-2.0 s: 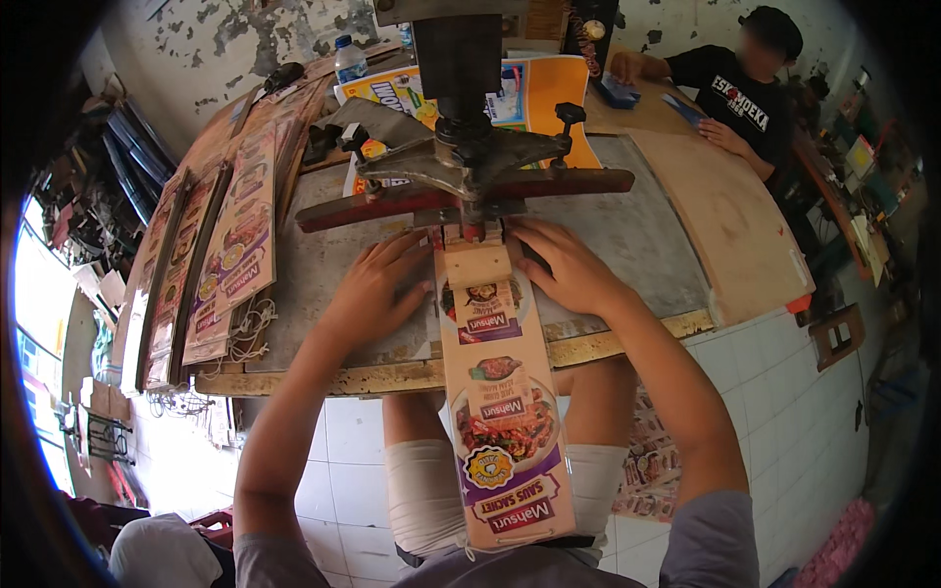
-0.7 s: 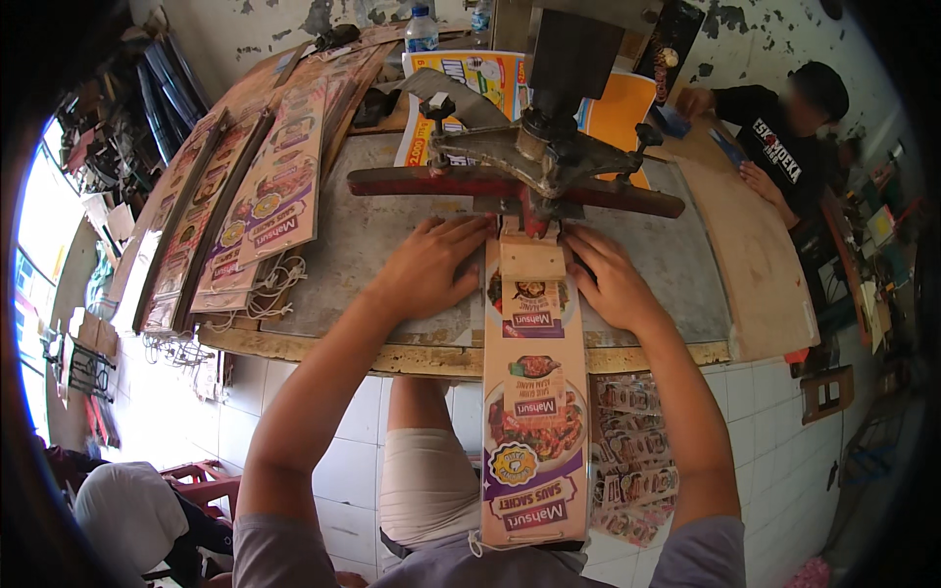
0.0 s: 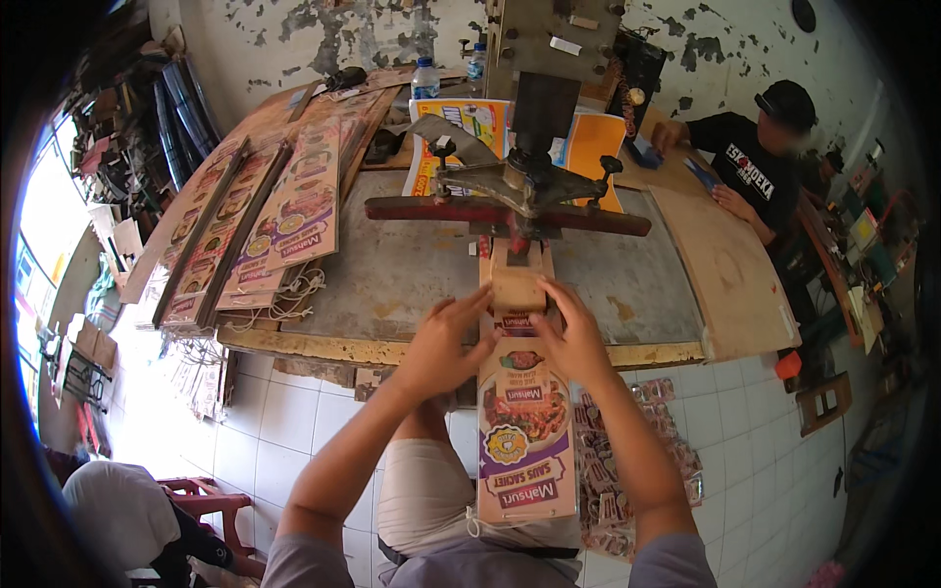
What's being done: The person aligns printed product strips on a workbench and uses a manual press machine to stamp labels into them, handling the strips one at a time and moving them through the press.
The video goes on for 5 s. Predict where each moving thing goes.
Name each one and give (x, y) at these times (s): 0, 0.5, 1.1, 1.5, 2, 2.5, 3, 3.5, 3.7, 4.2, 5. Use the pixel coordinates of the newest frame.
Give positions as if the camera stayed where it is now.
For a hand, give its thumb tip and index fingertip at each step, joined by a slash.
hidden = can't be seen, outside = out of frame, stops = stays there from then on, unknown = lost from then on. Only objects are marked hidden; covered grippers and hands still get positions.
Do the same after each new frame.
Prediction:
small wooden jig block: (516, 284) (668, 297) (716, 232) stops
left hand: (491, 341)/(490, 294) (373, 393)/(359, 357) (384, 372)/(344, 362) (386, 373)/(340, 366) (387, 372)/(344, 367) (396, 368)/(352, 360) (387, 373)/(352, 358) stops
right hand: (534, 319)/(542, 280) (676, 333)/(688, 307) (716, 246)/(726, 235) (721, 243)/(730, 233) (724, 250)/(733, 250) (728, 257)/(733, 257) (693, 330)/(693, 312) (678, 366)/(683, 339) (677, 366)/(683, 340) (676, 369)/(685, 344) (675, 378)/(687, 350)

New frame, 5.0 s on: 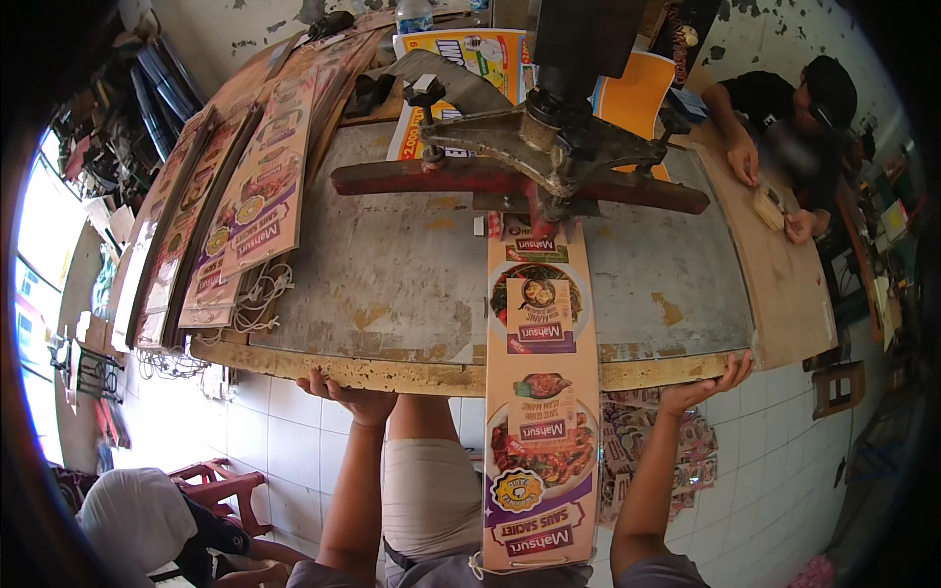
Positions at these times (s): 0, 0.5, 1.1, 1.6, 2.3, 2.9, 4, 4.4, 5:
printed Mahsuri sauce display strip: (541, 390) (541, 390) (541, 390) (541, 390) (542, 373) (538, 314) (540, 330) stops
right hand: (714, 387)/(730, 351) (713, 380)/(730, 350) (715, 380)/(727, 348) (624, 409)/(608, 346) (583, 389)/(599, 333) (574, 314)/(589, 258) (581, 341)/(592, 289) stops

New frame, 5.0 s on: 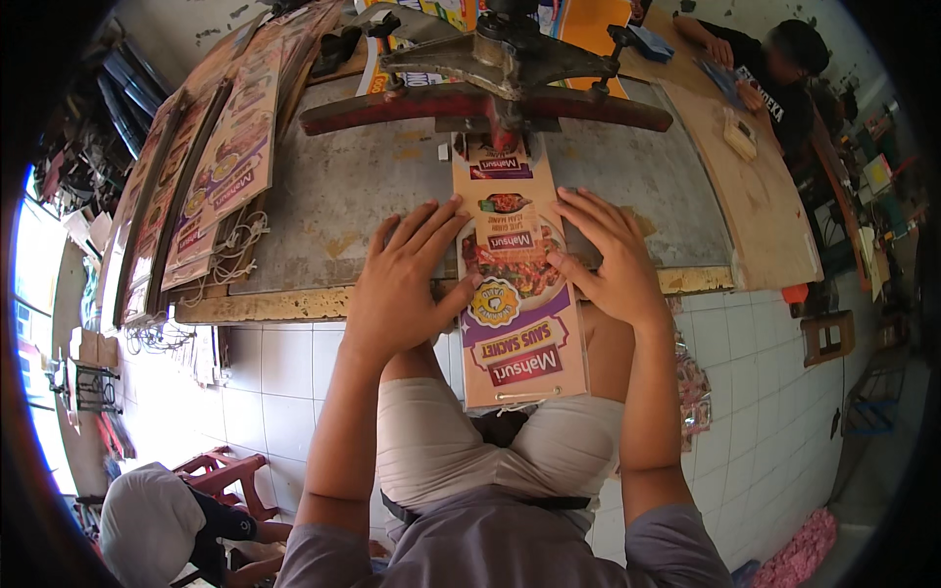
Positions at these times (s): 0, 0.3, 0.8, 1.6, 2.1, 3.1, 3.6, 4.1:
small wooden jig block: (740, 134) (740, 134) (740, 134) (740, 133) (734, 141) (507, 219) (498, 169) (496, 168)
right hand: (552, 259)/(560, 207) (551, 260)/(560, 207) (551, 261)/(561, 208) (728, 156)/(739, 133) (732, 153)/(739, 137) (525, 260)/(513, 217) (509, 212)/(499, 175) (503, 211)/(503, 172)

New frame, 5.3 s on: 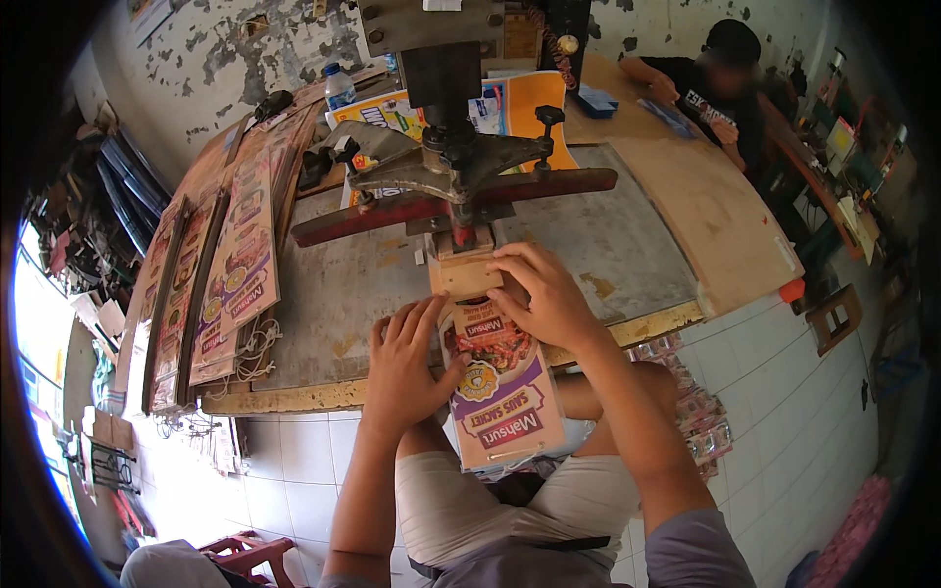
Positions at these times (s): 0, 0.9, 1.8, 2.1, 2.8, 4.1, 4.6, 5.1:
small wooden jig block: (469, 268) (471, 266) (510, 318) (526, 360) (501, 352) stops
clear plastic band: hidden hidden (461, 301) (450, 333) (277, 338) (488, 294) (488, 305) (488, 307)
left hand: (463, 359)/(440, 295) (465, 356)/(438, 293) (444, 351)/(422, 299) (449, 356)/(418, 303) (293, 358)/(288, 328) (437, 312)/(407, 268) (436, 334)/(404, 289) (439, 340)/(415, 296)
right hand: (495, 294)/(496, 265) (497, 296)/(498, 263) (546, 364)/(534, 334) (566, 409)/(552, 392) (546, 400)/(522, 375) (532, 294)/(535, 265) (537, 310)/(534, 276) (538, 317)/(534, 281)

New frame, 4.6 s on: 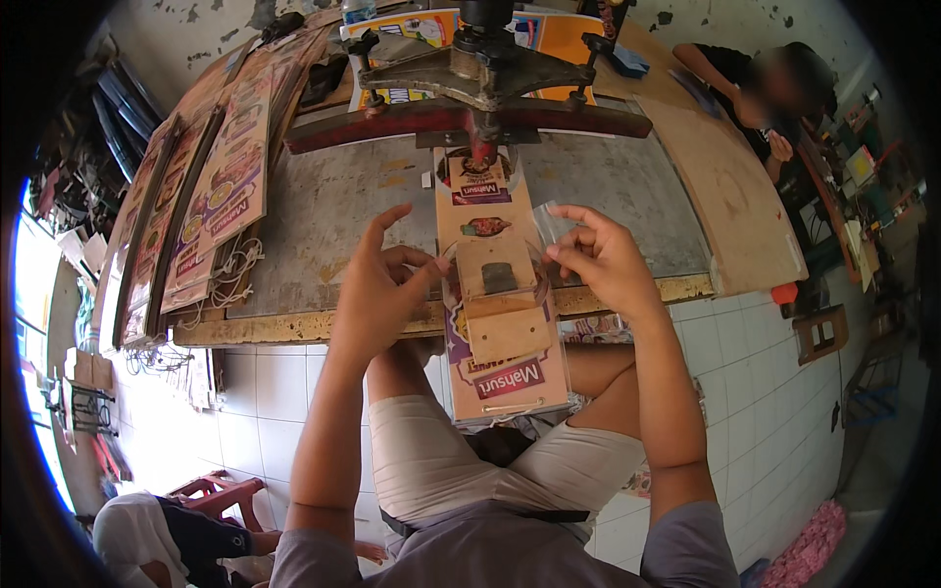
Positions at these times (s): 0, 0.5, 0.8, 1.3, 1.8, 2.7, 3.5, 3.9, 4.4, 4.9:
small wooden jig block: (503, 298) (503, 298) (503, 298) (503, 298) (503, 298) (508, 299) (483, 199) stops
clear plastic band: (497, 240) (497, 242) (496, 244) (495, 245) (496, 246) (490, 248) (476, 155) (473, 159) hidden hidden
left hand: (436, 265)/(405, 212) (440, 272)/(416, 222) (435, 278)/(423, 232) (440, 285)/(429, 244) (441, 290)/(428, 249) (425, 326)/(424, 301) (443, 336)/(448, 307) (444, 337)/(447, 312) (445, 340)/(445, 316) (441, 343)/(442, 318)
right hand: (549, 253)/(548, 217) (549, 261)/(548, 223) (549, 271)/(545, 231) (554, 279)/(543, 238) (558, 280)/(545, 238) (525, 368)/(514, 332) (495, 240)/(490, 207) (493, 238)/(486, 204) (493, 235)/(489, 199) (505, 224)/(507, 198)

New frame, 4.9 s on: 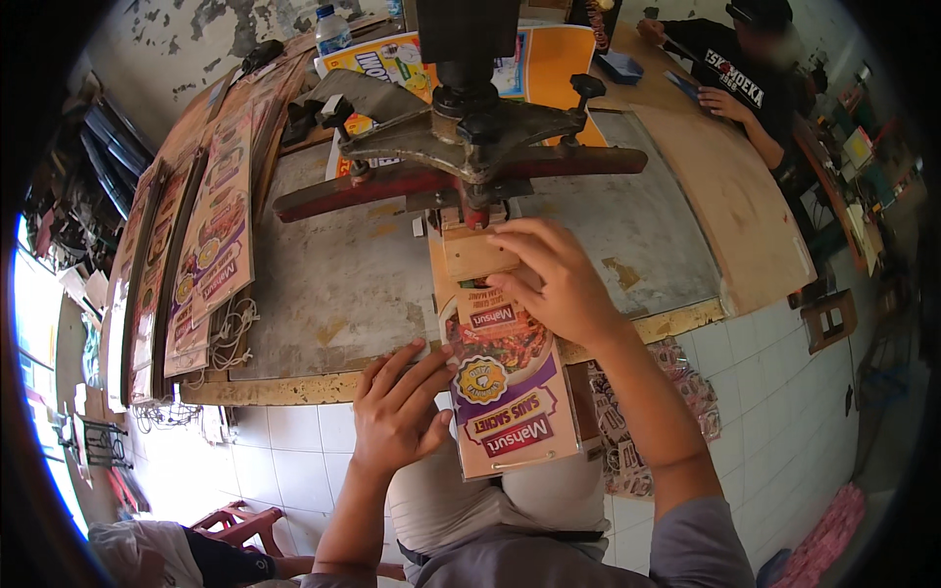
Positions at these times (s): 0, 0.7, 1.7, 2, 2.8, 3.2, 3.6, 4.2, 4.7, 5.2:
small wooden jig block: (478, 247) (478, 246) (478, 246) (478, 246) (668, 238) (718, 159) stops
left hand: (447, 399)/(446, 372) (424, 275)/(423, 225) (439, 273)/(431, 223) (439, 273)/(432, 222) (356, 412)/(325, 374) (355, 388)/(309, 380) (365, 385)/(305, 392) (362, 382)/(307, 392) stops
right hand: (505, 270)/(505, 242) (527, 246)/(517, 207) (536, 245)/(528, 210) (533, 241)/(526, 208) (682, 269)/(685, 240) (720, 175)/(725, 160) (723, 176)/(727, 162) (724, 178)/(730, 166) stops

